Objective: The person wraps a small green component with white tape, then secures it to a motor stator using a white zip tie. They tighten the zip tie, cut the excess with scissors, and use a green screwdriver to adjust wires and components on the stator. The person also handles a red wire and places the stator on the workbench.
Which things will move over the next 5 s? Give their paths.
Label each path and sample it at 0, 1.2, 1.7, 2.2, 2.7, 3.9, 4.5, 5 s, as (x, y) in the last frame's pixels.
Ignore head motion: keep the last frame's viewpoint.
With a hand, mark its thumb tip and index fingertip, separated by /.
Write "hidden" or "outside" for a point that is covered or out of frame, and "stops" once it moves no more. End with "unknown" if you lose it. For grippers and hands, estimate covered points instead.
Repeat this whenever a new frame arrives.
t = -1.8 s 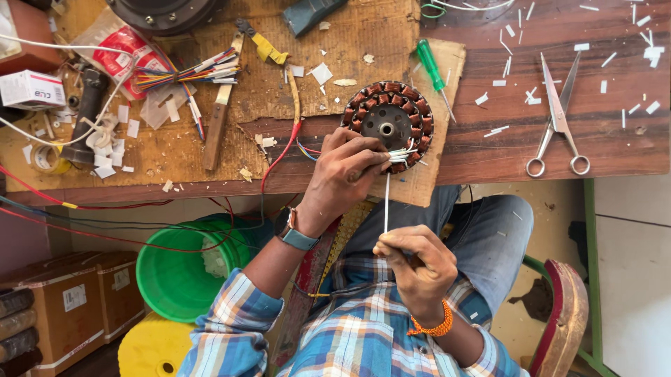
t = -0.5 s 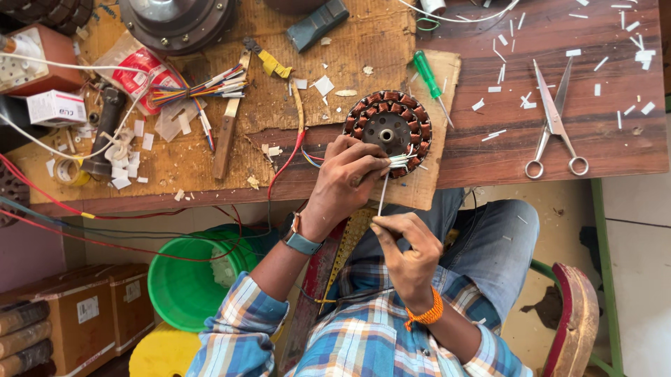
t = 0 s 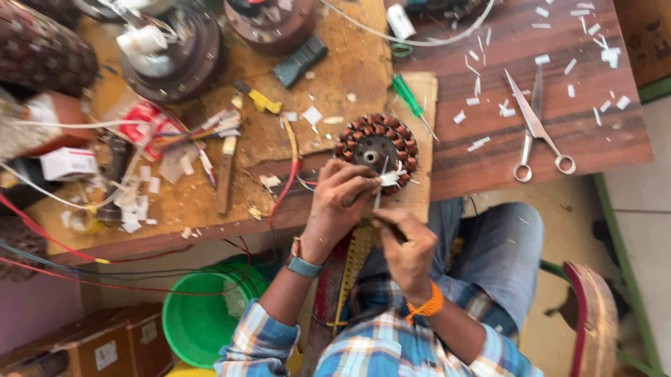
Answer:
motor stator with copper windings: (376, 153) (389, 142) stops
white zip tie: (379, 193) (396, 160) (398, 156) (396, 166) (394, 175) (397, 182) (398, 164) (400, 163)
left hand: (377, 191)/(379, 181) (400, 181)/(390, 172) (397, 180)/(389, 168) (394, 182)/(391, 174) (395, 182)/(390, 175) (393, 186)/(387, 177) (398, 185)/(393, 177) (400, 186)/(396, 179)
right hand: (378, 220)/(378, 209) (404, 153)/(405, 136) (410, 140)/(406, 130) (400, 176)/(398, 166) (406, 174)/(398, 170) (406, 178)/(395, 172) (403, 151)/(402, 145) (403, 147)/(411, 139)

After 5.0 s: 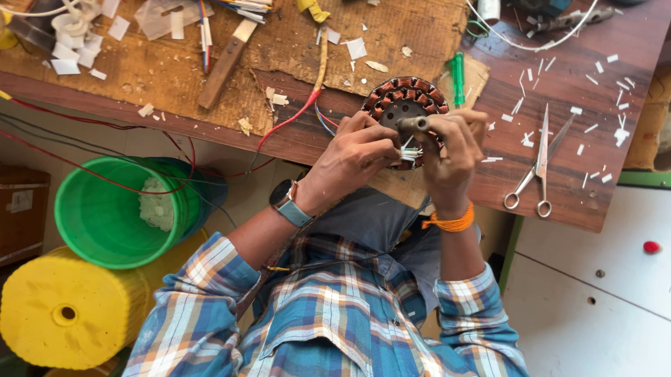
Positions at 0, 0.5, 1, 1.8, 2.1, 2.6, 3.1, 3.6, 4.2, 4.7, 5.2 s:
white zip tie: (407, 143) (401, 140) (411, 145) (392, 144) (396, 141) (395, 140) (398, 143) (400, 136) (405, 147) (396, 131) (392, 125)
left hand: (394, 165)/(394, 157) (399, 160)/(390, 134) (395, 158)/(398, 138) (392, 159)/(396, 135) (374, 153)/(385, 134) (379, 155)/(384, 144) (381, 155)/(387, 145) (393, 148)/(388, 134) (391, 153)/(391, 146) (375, 156)/(382, 137) (386, 151)/(381, 131)
right hand: (418, 129)/(429, 125) (448, 134)/(448, 132) (438, 137)/(441, 108) (436, 144)/(440, 114) (440, 141)/(442, 113) (440, 140)/(446, 115) (405, 156)/(410, 146) (396, 145)/(408, 128) (414, 124)/(413, 136) (470, 151)/(457, 153) (551, 185)/(546, 175)

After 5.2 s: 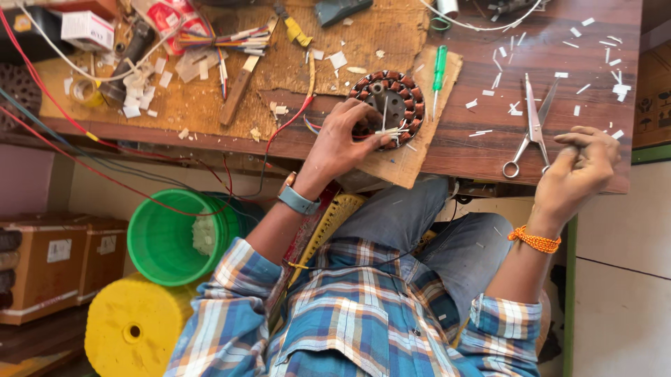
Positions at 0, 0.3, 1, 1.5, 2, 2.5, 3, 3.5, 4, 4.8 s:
motor stator with copper windings: (386, 108) (384, 110) (387, 112) (385, 111) (384, 111) (382, 112) (388, 111) (387, 108) (406, 107) (379, 143)
white zip tie: (385, 114) (386, 116) (390, 120) (390, 120) (388, 117) (368, 135) (329, 110) hidden hidden hidden
steel scissors: (535, 129) (532, 130) (436, 208) (391, 173) (386, 176) (383, 178) (516, 127) (539, 78) stops
left hand: (386, 140)/(378, 123) (396, 143)/(388, 131) (365, 129)/(369, 123) (380, 136)/(375, 127) (384, 135)/(378, 122) (373, 148)/(372, 138) (342, 117)/(334, 81) (333, 117)/(350, 90) (353, 119)/(360, 76) (373, 147)/(370, 114)
right hand: (568, 151)/(558, 141) (510, 138)/(542, 120) (436, 216)/(427, 208) (393, 188)/(378, 176) (387, 191)/(374, 174) (382, 192)/(374, 170) (512, 145)/(521, 125) (390, 119)/(397, 94) (433, 104)/(426, 95) (435, 119)/(389, 109)

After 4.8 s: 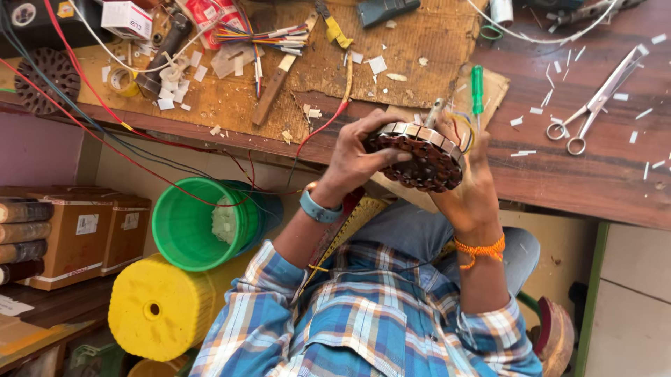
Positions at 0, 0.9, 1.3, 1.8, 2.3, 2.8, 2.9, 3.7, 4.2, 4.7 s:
motor stator with copper windings: (415, 155) (436, 159) (440, 147) (437, 148) (426, 153) (419, 158) (415, 157) (430, 140) (431, 148) (430, 146)
green-handled screwdriver: (477, 99) (477, 99) (477, 99) (477, 99) (477, 99) (477, 99) (477, 99) (601, 120) (526, 156) (523, 168)
left hand: (408, 159)/(409, 124) (425, 169)/(431, 127) (425, 135)/(431, 113) (422, 136)/(423, 115) (402, 147)/(418, 140) (407, 168)/(412, 116) (411, 166)/(428, 116) (426, 152)/(434, 112) (434, 162)/(443, 124) (429, 162)/(443, 122)
right hand: (479, 136)/(428, 119) (479, 186)/(479, 106) (478, 168)/(477, 107) (465, 178)/(478, 112) (440, 189)/(461, 123) (417, 195)/(447, 125) (418, 194)/(441, 117) (566, 120)/(564, 99) (506, 154)/(525, 124) (501, 167)/(521, 140)

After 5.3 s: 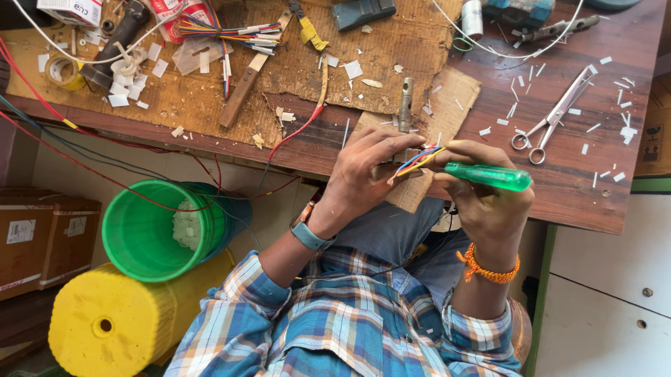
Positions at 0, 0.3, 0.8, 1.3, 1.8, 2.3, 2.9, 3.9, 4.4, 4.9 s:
motor stator with copper windings: (407, 159) (407, 154) (411, 152) (418, 149) (414, 151) (421, 156) (420, 156) (411, 155) (411, 159) (409, 145)
green-handled screwdriver: (478, 174) (470, 186) (494, 167) (516, 150) (510, 157) (503, 181) (548, 192) (489, 184) (462, 192) (444, 185)
left hand: (412, 171)/(422, 135) (414, 167)/(422, 131) (418, 165)/(429, 123) (419, 168)/(431, 105) (429, 168)/(434, 125) (438, 169)/(444, 140) (421, 165)/(434, 133) (417, 161)/(415, 141) (414, 160)/(419, 142) (409, 150)/(415, 130)
right hand: (440, 174)/(458, 143) (437, 173)/(452, 148) (464, 161)/(469, 141) (486, 154)/(486, 134) (473, 156)/(481, 136) (466, 175)/(477, 156) (518, 191)/(537, 152) (457, 174)/(474, 153) (438, 171)/(447, 160) (427, 163)/(437, 154)

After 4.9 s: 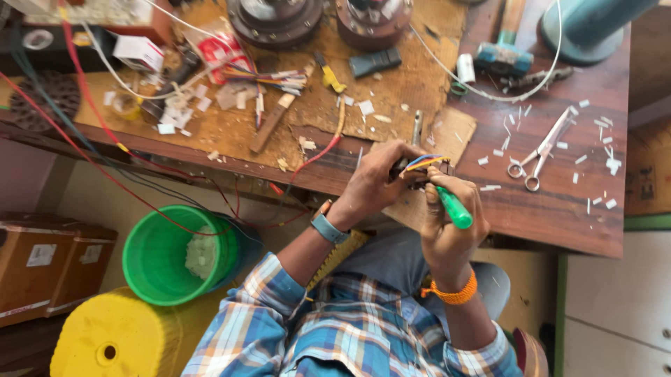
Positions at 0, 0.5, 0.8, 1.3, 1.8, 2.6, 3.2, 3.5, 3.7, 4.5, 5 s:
green-handled screwdriver: (449, 201) (475, 182) (497, 177) (509, 186) (491, 189) (487, 201) (509, 184) (509, 195) (509, 196) (484, 209) (479, 214)
left hand: (417, 176)/(422, 157) (413, 175)/(413, 157) (415, 186)/(416, 151) (423, 185)/(426, 156) (425, 185)/(426, 154) (425, 181)/(425, 152) (430, 187)/(422, 156) (437, 196)/(435, 159) (432, 194)/(435, 163) (422, 190)/(424, 160) (425, 186)/(423, 158)
right hand: (433, 183)/(442, 175) (446, 176)/(450, 165) (483, 178)/(476, 164) (495, 186)/(491, 171) (463, 183)/(466, 170) (453, 192)/(454, 178) (491, 186)/(482, 172) (494, 194)/(488, 182) (491, 195)/(485, 183) (451, 199)/(455, 188) (447, 196)/(449, 185)

